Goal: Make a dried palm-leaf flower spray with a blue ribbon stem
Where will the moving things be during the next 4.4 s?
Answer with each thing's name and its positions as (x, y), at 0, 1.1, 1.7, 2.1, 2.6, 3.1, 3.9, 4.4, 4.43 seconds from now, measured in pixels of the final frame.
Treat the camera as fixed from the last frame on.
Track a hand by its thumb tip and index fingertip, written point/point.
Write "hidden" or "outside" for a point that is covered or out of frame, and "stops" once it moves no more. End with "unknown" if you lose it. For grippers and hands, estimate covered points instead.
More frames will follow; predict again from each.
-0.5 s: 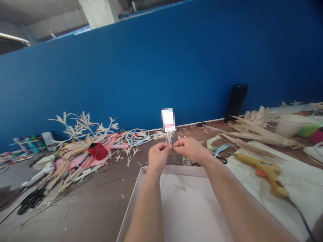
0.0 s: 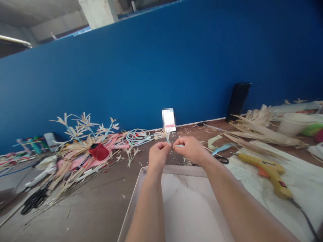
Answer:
left hand: (171, 144)/(171, 146) (172, 143)/(174, 140) (170, 141)/(170, 142) (170, 142)/(168, 145) (168, 140)/(171, 142) (170, 142)/(172, 142) (168, 141)/(168, 143) stops

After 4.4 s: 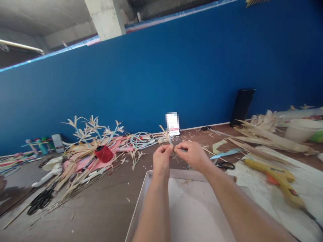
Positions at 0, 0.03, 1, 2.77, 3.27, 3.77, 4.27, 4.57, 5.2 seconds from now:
dried palm-leaf flower sprig: (169, 140) (169, 140) (172, 142) (164, 144) (163, 144) (167, 144) (170, 144) stops
light blue ribbon: (220, 155) (220, 155) (221, 156) (186, 147) (190, 153) (195, 157) (199, 156) (197, 156) (195, 156)
black-handled scissors: (225, 165) (225, 165) (225, 165) (221, 147) (213, 155) (203, 166) (199, 169) (200, 170) (202, 170)
right hand: (176, 149)/(175, 152) (176, 149)/(175, 152) (176, 149)/(177, 152) (230, 148)/(223, 150) unknown

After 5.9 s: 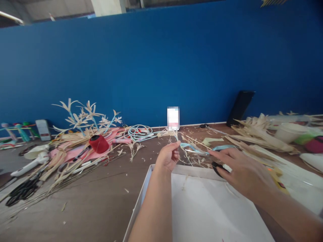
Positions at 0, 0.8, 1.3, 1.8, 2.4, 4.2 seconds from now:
dried palm-leaf flower sprig: (177, 138) (175, 138) (176, 138) (175, 138) (177, 139) (166, 136)
black-handled scissors: (214, 164) (202, 165) (201, 165) (205, 166) (210, 167) hidden
left hand: (180, 142)/(177, 145) (179, 142)/(177, 144) (179, 142)/(177, 144) (179, 141)/(176, 143) (182, 142)/(178, 145) (172, 138)/(169, 141)
right hand: (219, 163)/(210, 150) (208, 169)/(201, 157) (207, 169)/(200, 158) unknown

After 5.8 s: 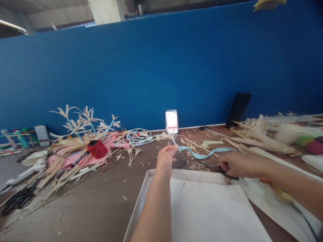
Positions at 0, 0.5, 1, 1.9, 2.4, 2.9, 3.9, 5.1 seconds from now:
light blue ribbon: (201, 157) (200, 157) (212, 150) (220, 152) (223, 152) (224, 154) stops
black-handled scissors: (222, 171) (230, 168) stops
right hand: (229, 175)/(227, 171) (206, 148)/(208, 151) (177, 137)/(176, 150) (181, 150)/(180, 154) (181, 149)/(183, 153) (180, 148)/(181, 151) (178, 147)/(179, 150) (179, 146)/(178, 149)

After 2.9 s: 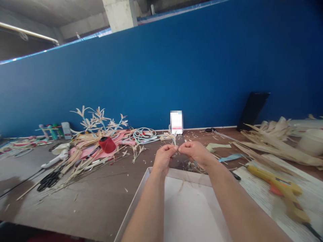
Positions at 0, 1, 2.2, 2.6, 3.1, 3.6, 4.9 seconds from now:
dried palm-leaf flower sprig: (175, 142) (173, 140) (172, 138) (173, 137) (170, 136) (167, 136) (169, 138)
left hand: (178, 146)/(176, 148) (176, 144)/(175, 146) (175, 143)/(173, 147) (176, 143)/(174, 147) (174, 142)/(172, 146) (170, 143)/(169, 147) (174, 143)/(171, 147)
right hand: (179, 149)/(180, 152) (178, 148)/(179, 151) (178, 147)/(177, 150) (178, 147)/(177, 150) (176, 146)/(175, 149) (173, 147)/(171, 148) (174, 148)/(175, 152)

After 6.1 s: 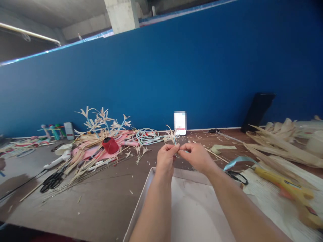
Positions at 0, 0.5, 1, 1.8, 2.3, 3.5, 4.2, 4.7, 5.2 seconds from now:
dried palm-leaf flower sprig: (174, 139) (178, 138) (177, 137) (174, 137) (176, 137) (174, 138) (179, 136) stops
left hand: (179, 144)/(175, 149) (173, 140)/(178, 141) (180, 144)/(182, 144) (178, 142)/(179, 144) (179, 143)/(178, 144) (178, 143)/(176, 146) (178, 141)/(183, 142) (181, 144)/(183, 141) unknown
right hand: (180, 150)/(179, 155) (182, 148)/(182, 149) (182, 148)/(184, 152) (181, 148)/(180, 149) (181, 147)/(179, 146) (181, 149)/(179, 150) (184, 144)/(182, 147) (184, 145)/(183, 150) (183, 146)/(181, 147)

